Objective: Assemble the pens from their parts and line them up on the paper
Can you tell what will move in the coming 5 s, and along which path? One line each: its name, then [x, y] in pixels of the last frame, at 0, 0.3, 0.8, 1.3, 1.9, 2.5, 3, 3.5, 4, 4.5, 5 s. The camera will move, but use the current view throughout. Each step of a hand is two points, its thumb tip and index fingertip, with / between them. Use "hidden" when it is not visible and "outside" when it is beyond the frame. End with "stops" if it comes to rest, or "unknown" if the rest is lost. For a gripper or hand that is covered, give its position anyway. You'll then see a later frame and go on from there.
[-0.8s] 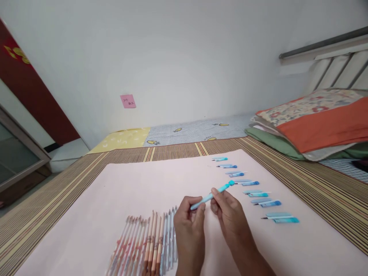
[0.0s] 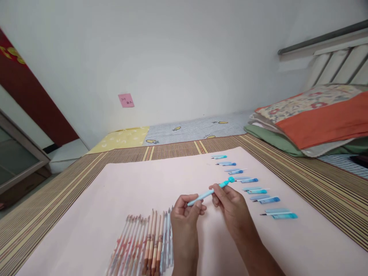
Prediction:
light blue pen with turquoise top: [210, 192] [209, 192] [211, 193] [203, 193] [198, 188] [198, 194] [183, 216] [185, 218] [178, 231] stops
left hand: [201, 199]/[198, 198] [199, 197]/[198, 200] [202, 200]/[200, 199] [193, 195]/[191, 197] [187, 195]/[188, 198] [184, 196]/[182, 198] [170, 196]/[169, 206] [150, 197]/[149, 196] [174, 199]/[175, 199] [182, 200]/[182, 197] [178, 195]/[177, 194]
right hand: [214, 184]/[210, 189] [212, 187]/[206, 186] [210, 187]/[209, 198] [205, 189]/[201, 191] [202, 192]/[202, 202] [219, 183]/[207, 187] [190, 227]/[205, 234] [189, 221]/[193, 233] [194, 230]/[192, 231] [199, 213]/[195, 217] [211, 203]/[205, 206]

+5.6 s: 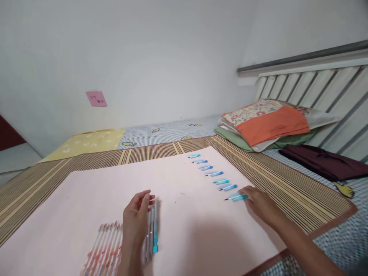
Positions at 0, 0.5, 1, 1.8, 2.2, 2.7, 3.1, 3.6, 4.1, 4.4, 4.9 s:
light blue pen barrel: [235, 195] [235, 195] [235, 202] [185, 208] [196, 200] [197, 184] [197, 179] [168, 193] [161, 198] [157, 198] [154, 198]
turquoise pen top half: [240, 198] [240, 198] [239, 206] [184, 210] [196, 198] [201, 186] [199, 196] stops
white pen refill: [233, 198] [233, 198] [230, 205] [182, 213] stops
left hand: [149, 193]/[149, 192] [149, 194]/[150, 193] [149, 193]/[151, 193] [150, 194]/[152, 194] [151, 194]/[153, 194] [153, 193]/[155, 194] [154, 193]/[156, 193] [167, 194]/[167, 193] [164, 197]/[163, 194] [157, 198]/[159, 194] [155, 198]/[155, 196]
right hand: [252, 198]/[239, 195] [243, 198]/[235, 198] [245, 210]/[239, 207] [194, 212]/[192, 213] [205, 199]/[204, 202] [207, 190]/[206, 193] [204, 181]/[201, 184] [178, 194]/[174, 193] [166, 199]/[161, 198] [176, 189]/[172, 192] [167, 200]/[161, 204]

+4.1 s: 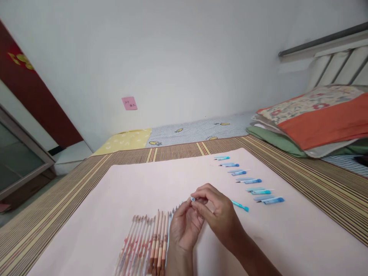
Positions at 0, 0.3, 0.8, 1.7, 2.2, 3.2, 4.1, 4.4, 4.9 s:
light blue pen barrel: [193, 200] [187, 199] [183, 199] [188, 196] [186, 196] [186, 193] [182, 192] stops
white pen refill: [213, 219] [213, 219] [213, 219] [213, 219] [213, 219] [213, 219] [213, 219] [212, 221] [208, 186]
left hand: [192, 198]/[193, 196] [186, 198]/[187, 195] [184, 198]/[184, 196] [188, 197]/[189, 196] [186, 197]/[187, 197] [181, 197]/[180, 194] stops
right hand: [197, 201]/[192, 200] [208, 193]/[204, 195] [198, 203]/[192, 206] [224, 182]/[221, 184] [222, 184]/[217, 187] [201, 193]/[202, 195] [216, 200]/[214, 207] [227, 220]/[224, 228] [218, 186]/[216, 188]

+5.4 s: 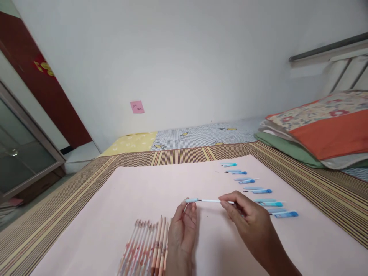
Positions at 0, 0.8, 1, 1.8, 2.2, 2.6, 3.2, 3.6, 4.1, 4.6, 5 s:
light blue pen barrel: [191, 200] [199, 203] [196, 201] [201, 204] [197, 201] [195, 206] [192, 205] [195, 205] [199, 206] [205, 205] [203, 206]
turquoise pen top half: [250, 218] [250, 218] [250, 218] [250, 218] [250, 218] [250, 218] [234, 208] [232, 208] [234, 209] [227, 203] [229, 196]
white pen refill: [215, 201] [216, 204] [212, 201] [216, 202] [211, 201] [205, 206] [200, 201] [207, 202] [212, 205] hidden hidden
left hand: [186, 203]/[185, 200] [195, 202]/[195, 201] [195, 201]/[194, 200] [201, 202]/[201, 202] [190, 199]/[195, 195] [189, 204]/[194, 201] [186, 207]/[188, 198] [187, 204]/[192, 200] [190, 203]/[196, 202] [196, 203]/[200, 203] [205, 205]/[203, 201]
right hand: [223, 201]/[221, 205] [216, 203]/[212, 203] [222, 199]/[219, 196] [222, 197]/[224, 208] [219, 198]/[219, 206] [210, 203]/[211, 212] [234, 208]/[233, 212] [223, 204]/[224, 205] [226, 209]/[223, 209] [222, 205]/[222, 203] [221, 199]/[221, 197]

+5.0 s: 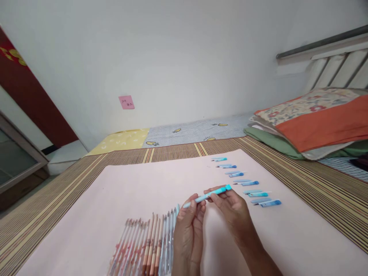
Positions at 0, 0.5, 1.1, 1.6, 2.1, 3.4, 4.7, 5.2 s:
light blue pen barrel: [193, 202] [195, 204] [198, 205] [202, 203] [203, 205] [199, 205] [182, 201] [183, 205]
turquoise pen top half: [219, 191] [224, 194] [221, 190] [226, 190] [224, 191] [223, 193] [201, 201] [206, 208]
left hand: [196, 201]/[194, 197] [198, 201]/[195, 196] [204, 205]/[199, 194] [205, 204]/[201, 200] [207, 206]/[204, 202] [202, 206]/[201, 204] [173, 197]/[173, 200] [175, 196]/[175, 206]
right hand: [211, 194]/[210, 191] [210, 193]/[209, 191] [209, 192]/[207, 200] [211, 191]/[214, 203] [212, 190]/[216, 203] [210, 192]/[210, 202] [199, 208]/[198, 192] [201, 209]/[201, 214]

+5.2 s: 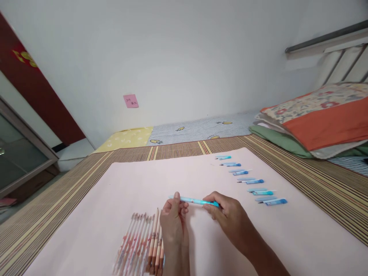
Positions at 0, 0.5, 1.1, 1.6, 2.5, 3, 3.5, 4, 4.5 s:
light blue pen barrel: [187, 200] [198, 208] [184, 219] [182, 229] [186, 223] [186, 223] [186, 223] [186, 223] hidden
turquoise pen top half: [210, 203] [210, 241] [184, 247] [182, 263] [191, 260] [191, 260] [191, 260] [191, 260] hidden
pale blue pen barrel: [266, 199] [266, 199] [266, 199] [266, 199] [266, 199] [268, 205] [205, 211] [204, 218] [207, 213]
white pen refill: [270, 201] [270, 201] [270, 201] [270, 201] [270, 201] [246, 204] [224, 207] [204, 210] [208, 207]
left hand: [180, 192]/[180, 202] [153, 193]/[157, 193] [137, 200]/[138, 196] [139, 199]/[139, 196] [155, 195]/[155, 193] [160, 195]/[159, 193] [169, 196]/[170, 193] [195, 202]/[192, 201] [199, 224]/[201, 219]
right hand: [205, 205]/[204, 210] [200, 216]/[206, 222] [185, 205]/[181, 207] [181, 208]/[180, 210] [281, 204]/[270, 201] [282, 207]/[273, 208] [219, 212]/[211, 213] [230, 205]/[224, 210] [244, 254]/[240, 256]

